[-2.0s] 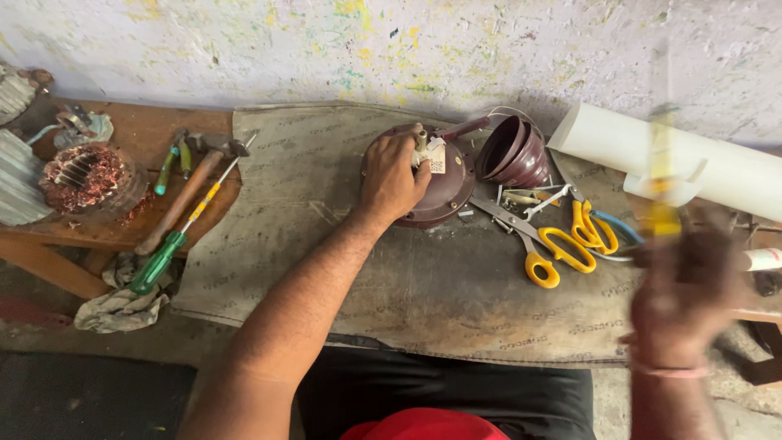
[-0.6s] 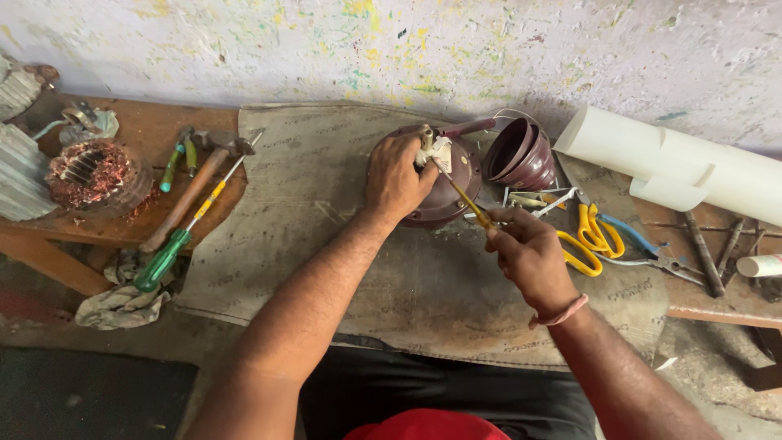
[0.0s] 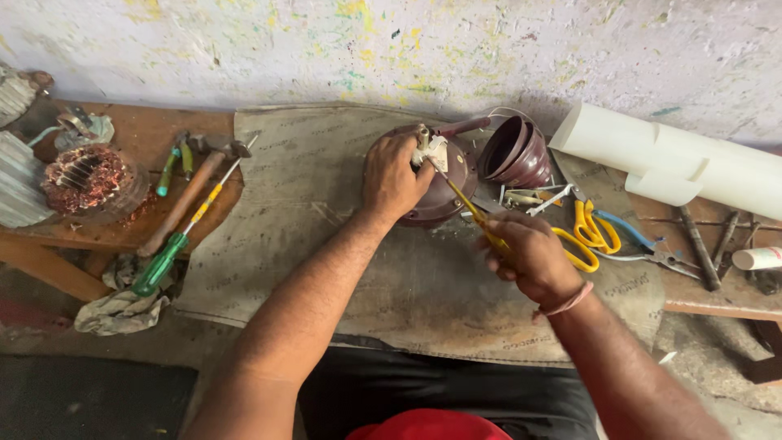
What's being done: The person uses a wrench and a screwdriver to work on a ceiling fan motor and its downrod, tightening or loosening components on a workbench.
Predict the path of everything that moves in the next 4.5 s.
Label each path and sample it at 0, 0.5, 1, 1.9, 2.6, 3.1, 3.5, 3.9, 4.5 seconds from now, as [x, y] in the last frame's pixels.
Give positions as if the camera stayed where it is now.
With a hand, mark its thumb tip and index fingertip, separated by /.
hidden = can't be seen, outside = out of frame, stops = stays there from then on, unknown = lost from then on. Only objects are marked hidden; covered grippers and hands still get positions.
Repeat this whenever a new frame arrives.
yellow-handled screwdriver: [475, 213] [478, 210] [475, 206] [477, 204] [483, 205] [484, 204] [485, 206] [486, 202] [489, 201]
left hand: [432, 161]/[420, 141] [431, 161]/[421, 138] [434, 159]/[423, 129] [437, 158]/[428, 131] [434, 155]/[426, 126] [436, 154]/[421, 118] [435, 155]/[423, 123] stops
right hand: [499, 222]/[487, 223] [496, 216]/[485, 218] [485, 225]/[490, 215] [490, 225]/[480, 206] [494, 216]/[495, 218] [502, 210]/[507, 217] [500, 211]/[503, 214] [505, 207]/[506, 207] [505, 215]/[508, 202]

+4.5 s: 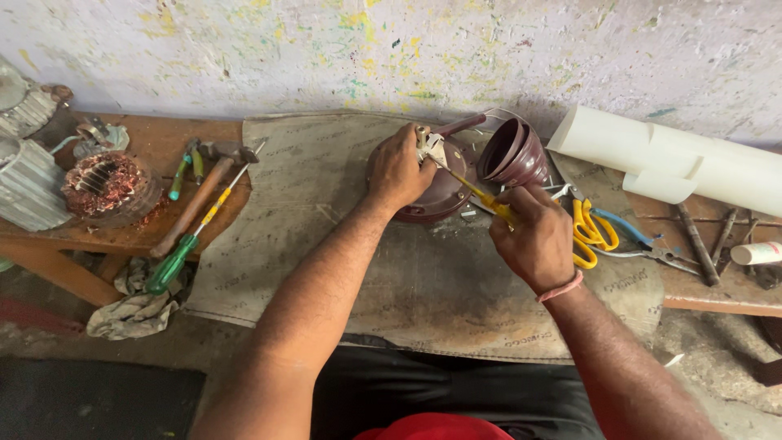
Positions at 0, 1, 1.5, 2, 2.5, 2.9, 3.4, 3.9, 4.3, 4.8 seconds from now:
yellow-handled screwdriver: [484, 198] [484, 200] [555, 213] [646, 212] stops
left hand: [431, 158]/[420, 129] [432, 161]/[421, 130] [433, 160]/[423, 132] [424, 168]/[423, 122] [413, 147]/[423, 131] [417, 155]/[426, 132] stops
right hand: [501, 212]/[503, 200] [499, 212]/[507, 198] [549, 205]/[554, 196] [566, 197]/[569, 190] [428, 156]/[431, 157] [426, 159]/[433, 163] stops

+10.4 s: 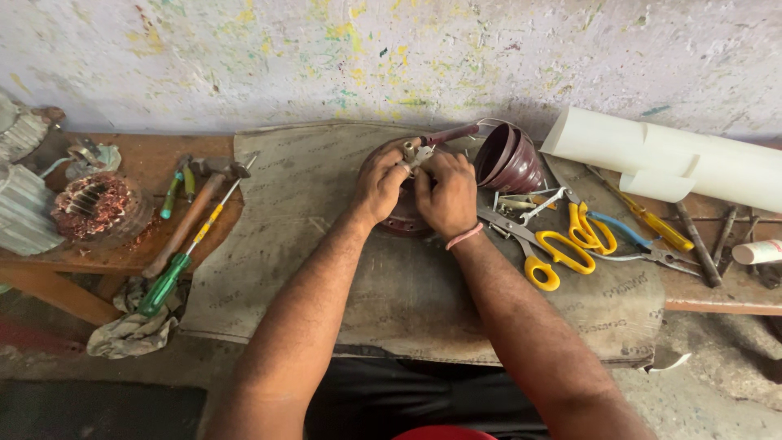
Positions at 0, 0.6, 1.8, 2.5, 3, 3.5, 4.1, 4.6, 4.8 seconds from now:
maroon downrod pipe: [452, 133] [452, 133] [456, 139] [472, 148] [481, 131] [565, 107] [542, 181] stops
white capacitor and connector bracket: [419, 155] [424, 164] [438, 127] [451, 147] [468, 140] [617, 117] [610, 236] [608, 241] [607, 243]
left hand: [403, 165]/[416, 144] [412, 176]/[402, 161] [441, 116]/[422, 117] [468, 155]/[456, 137] [469, 186]/[463, 137] [465, 223]/[463, 202] [442, 229]/[442, 214] [369, 173]/[356, 162] [370, 177]/[359, 168]
right hand: [423, 172]/[424, 170] [446, 168]/[447, 165] [465, 168]/[458, 160] [454, 155]/[460, 161] [460, 136]/[464, 132] [602, 97]/[595, 99] [625, 231]/[605, 214] [512, 210]/[511, 209] [508, 213]/[503, 208]

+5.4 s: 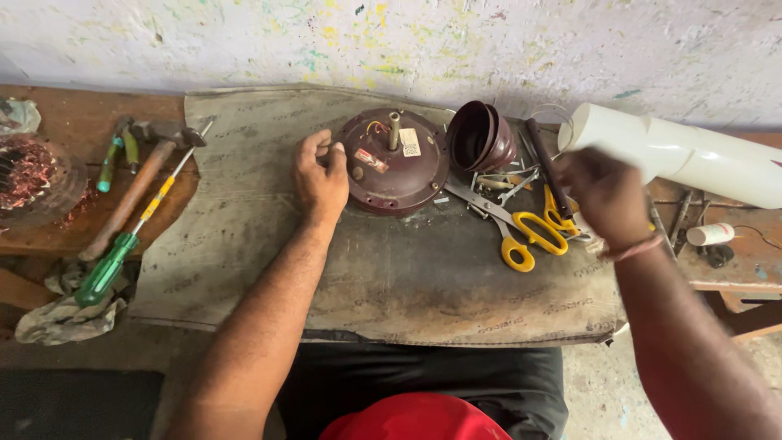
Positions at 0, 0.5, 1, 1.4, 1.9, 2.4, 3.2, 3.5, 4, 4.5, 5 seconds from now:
yellow-handled screwdriver: [615, 195] [613, 197] [648, 123] [531, 125] [490, 117] [494, 118] [479, 113] [465, 118] [465, 122] [475, 114] [475, 123]
left hand: [338, 146]/[327, 134] [341, 148]/[335, 138] [349, 126]/[347, 129] [348, 128]/[348, 141] [350, 128]/[347, 134] [350, 125]/[347, 132] [348, 126]/[344, 134] [347, 124]/[355, 128] [347, 124]/[356, 124] stops
right hand: [567, 163]/[568, 162] [619, 208]/[617, 194] [666, 140]/[684, 133] [539, 91]/[556, 73] [507, 82]/[525, 67] [508, 83]/[524, 70] [506, 66]/[487, 72] [506, 38]/[479, 68] [503, 47]/[497, 83] [517, 37]/[486, 76] [532, 39]/[505, 80]

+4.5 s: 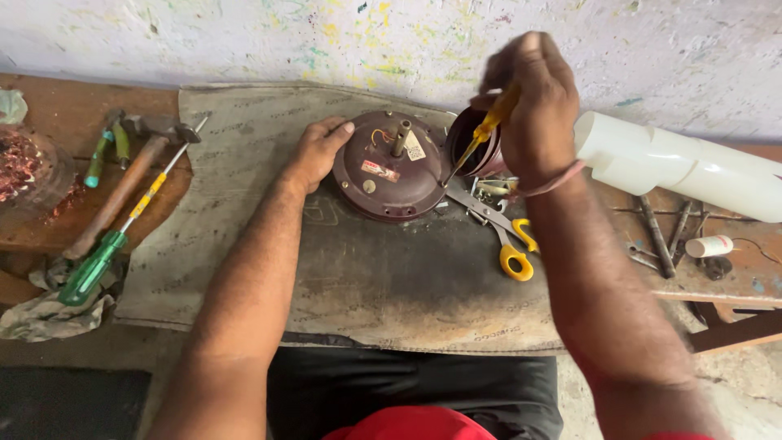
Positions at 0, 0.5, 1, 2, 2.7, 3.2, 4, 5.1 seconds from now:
yellow-handled screwdriver: [486, 126] [485, 136] [477, 139] [475, 136] [476, 136] [479, 136] [477, 132] [472, 137]
right hand: [534, 47]/[499, 85] [550, 49]/[517, 90] [512, 52]/[510, 97] [513, 36]/[508, 92] [520, 41]/[512, 99] [535, 34]/[515, 86] [552, 43]/[504, 85] [514, 41]/[503, 102]

